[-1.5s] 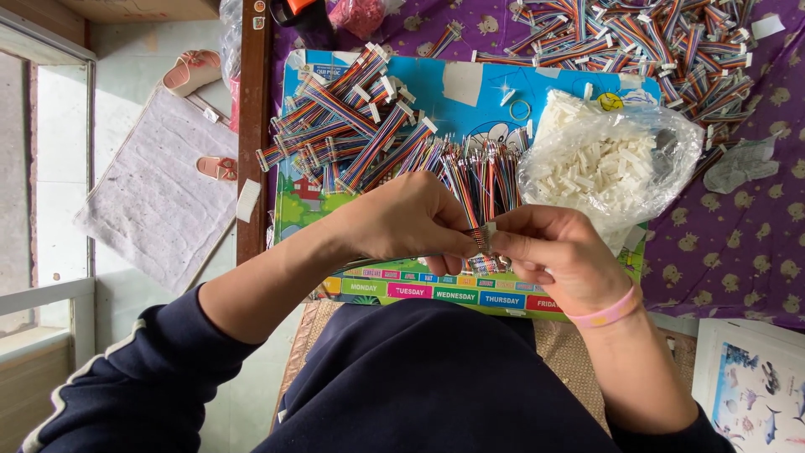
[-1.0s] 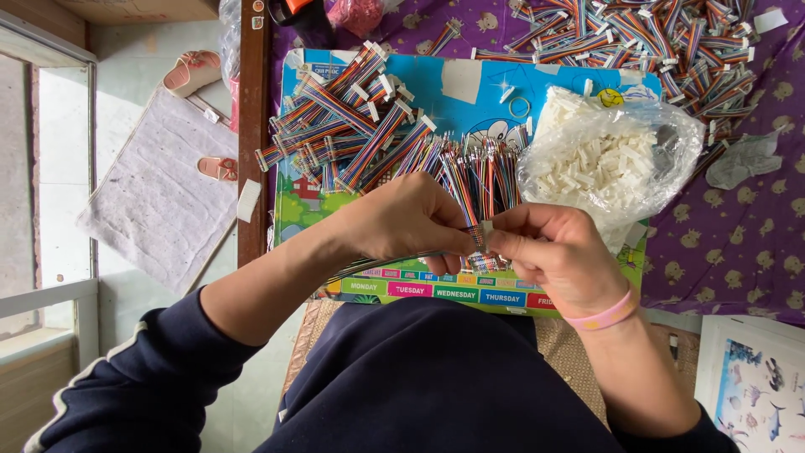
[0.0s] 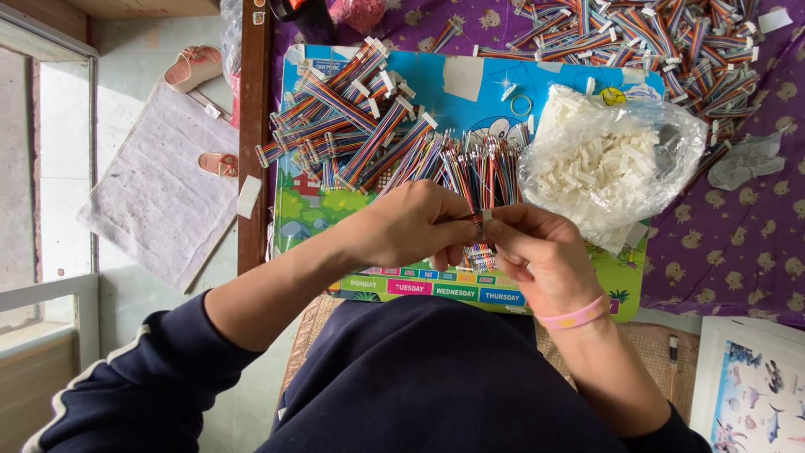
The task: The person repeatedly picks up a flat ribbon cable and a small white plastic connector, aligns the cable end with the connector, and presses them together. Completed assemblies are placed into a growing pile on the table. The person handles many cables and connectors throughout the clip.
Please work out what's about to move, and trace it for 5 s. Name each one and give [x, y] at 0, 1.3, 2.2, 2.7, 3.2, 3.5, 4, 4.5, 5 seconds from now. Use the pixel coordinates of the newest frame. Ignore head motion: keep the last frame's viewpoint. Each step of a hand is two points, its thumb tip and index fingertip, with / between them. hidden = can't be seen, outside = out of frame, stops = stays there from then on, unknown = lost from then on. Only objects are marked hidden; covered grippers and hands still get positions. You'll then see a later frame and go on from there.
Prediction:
rainbow ribbon cable: [470, 225] [404, 126] stops
small white plastic connector: [487, 220] [425, 88] stops
rainbow ribbon cable: hidden [474, 173] [452, 256] [441, 270] [439, 271] [438, 275] [436, 267] [429, 256] [421, 255]
left hand: [476, 230]/[465, 257] [489, 189]/[478, 221] [505, 221]/[500, 236] [499, 222]/[497, 243] [494, 225]/[489, 245] [496, 223]/[497, 243] [496, 214]/[493, 234] [491, 213]/[491, 233] [484, 216]/[482, 236]
right hand: [488, 227]/[487, 221] [475, 256]/[473, 289] [499, 182]/[480, 186] [501, 181]/[478, 195] [504, 187]/[474, 203] [493, 186]/[477, 193] [500, 182]/[481, 198] stops

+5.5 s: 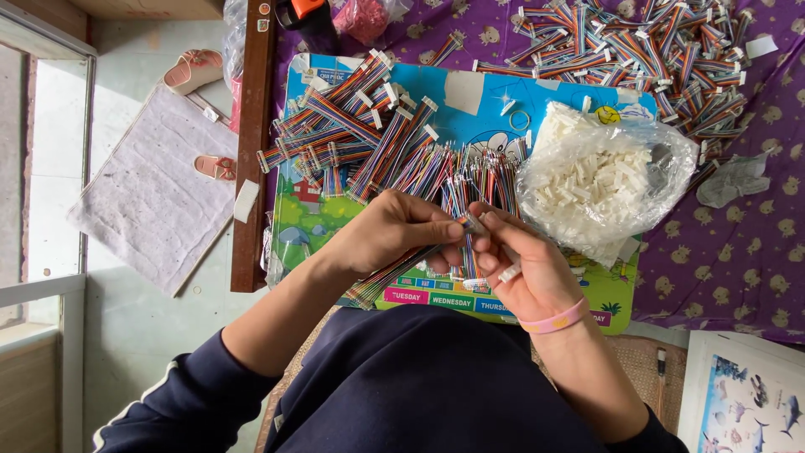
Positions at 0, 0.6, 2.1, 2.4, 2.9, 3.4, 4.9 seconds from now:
rainbow ribbon cable: [413, 258] [411, 273] [393, 265] [392, 270] [386, 274] [450, 253] [447, 229]
small white plastic connector: hidden [484, 248] [477, 253] [476, 243] [468, 248] [464, 248] [467, 230]
small white plastic connector: [509, 273] [516, 281] [527, 294] [523, 295] [513, 298] hidden hidden
left hand: [464, 234]/[463, 247] [468, 261]/[471, 268] [458, 266]/[460, 271] [464, 262]/[460, 270] [454, 263]/[448, 275] [450, 257]/[447, 277] [452, 234]/[439, 244]
right hand: [488, 222]/[472, 206] [488, 249]/[470, 226] [483, 256]/[472, 244] [479, 252]/[472, 242] [469, 258]/[464, 250] [461, 255]/[462, 247] [465, 236]/[462, 227]

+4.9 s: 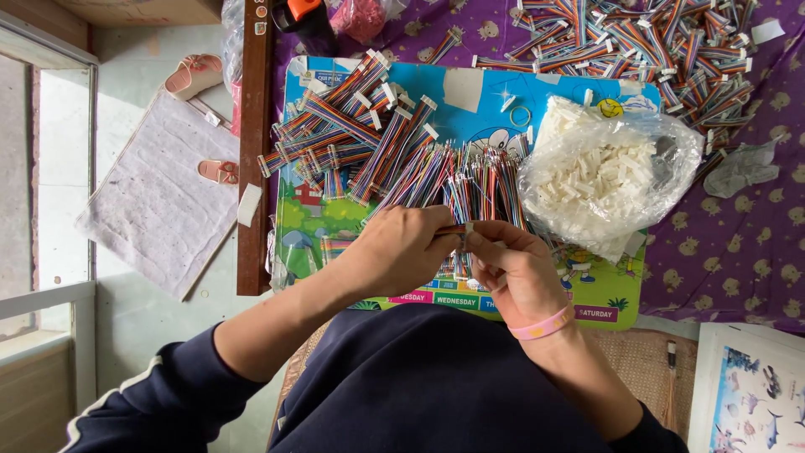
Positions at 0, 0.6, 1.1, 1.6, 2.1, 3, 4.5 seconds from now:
rainbow ribbon cable: [448, 232] [456, 230] [352, 94] stops
small white plastic connector: [469, 230] [476, 226] [397, 67] stops
rainbow ribbon cable: hidden hidden [491, 218] [489, 206] [499, 191] [465, 216] [435, 255]
left hand: [453, 236]/[441, 246] [450, 215]/[449, 222] [444, 185]/[443, 181] [481, 233]/[491, 242] [506, 229]/[512, 247] [478, 141]/[491, 150] [487, 233]/[488, 245]
right hand: [467, 237]/[464, 227] [477, 237]/[474, 227] [465, 282]/[496, 287] [523, 242]/[510, 253] [513, 246]/[495, 261] [479, 284]/[477, 304] [525, 241]/[510, 205]

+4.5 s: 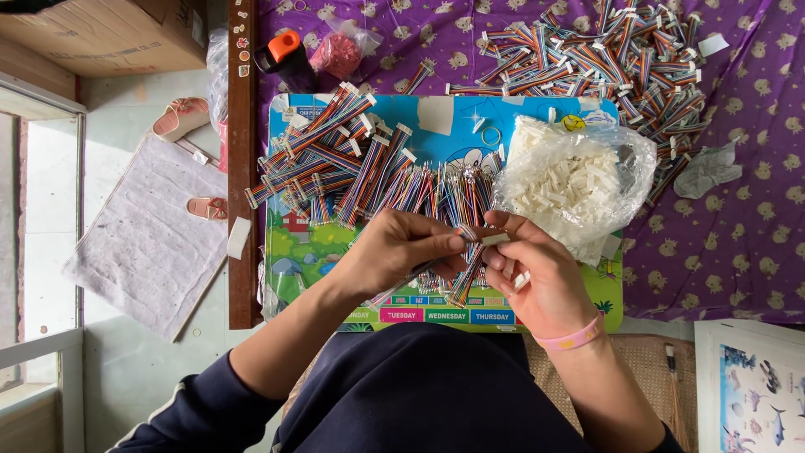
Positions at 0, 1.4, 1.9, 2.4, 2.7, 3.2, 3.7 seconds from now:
rainbow ribbon cable: [418, 269] [396, 275] [396, 274] [394, 270] [398, 275] [453, 264] [452, 257]
small white plastic connector: [496, 238] [478, 260] [479, 265] [480, 262] [476, 264] [470, 260] [472, 255]
small white plastic connector: [519, 281] [528, 295] [532, 297] [530, 296] [528, 296] hidden hidden
left hand: [462, 245]/[465, 256] [467, 275]/[462, 282] [466, 277]/[465, 282] [468, 273]/[466, 280] [466, 276]/[463, 282] [454, 272]/[450, 291] [464, 259]/[460, 274]
right hand: [501, 250]/[485, 218] [487, 268]/[471, 249] [488, 269]/[474, 253] [484, 268]/[477, 255] [482, 266]/[472, 256] [473, 267]/[469, 257] [471, 264]/[471, 255]

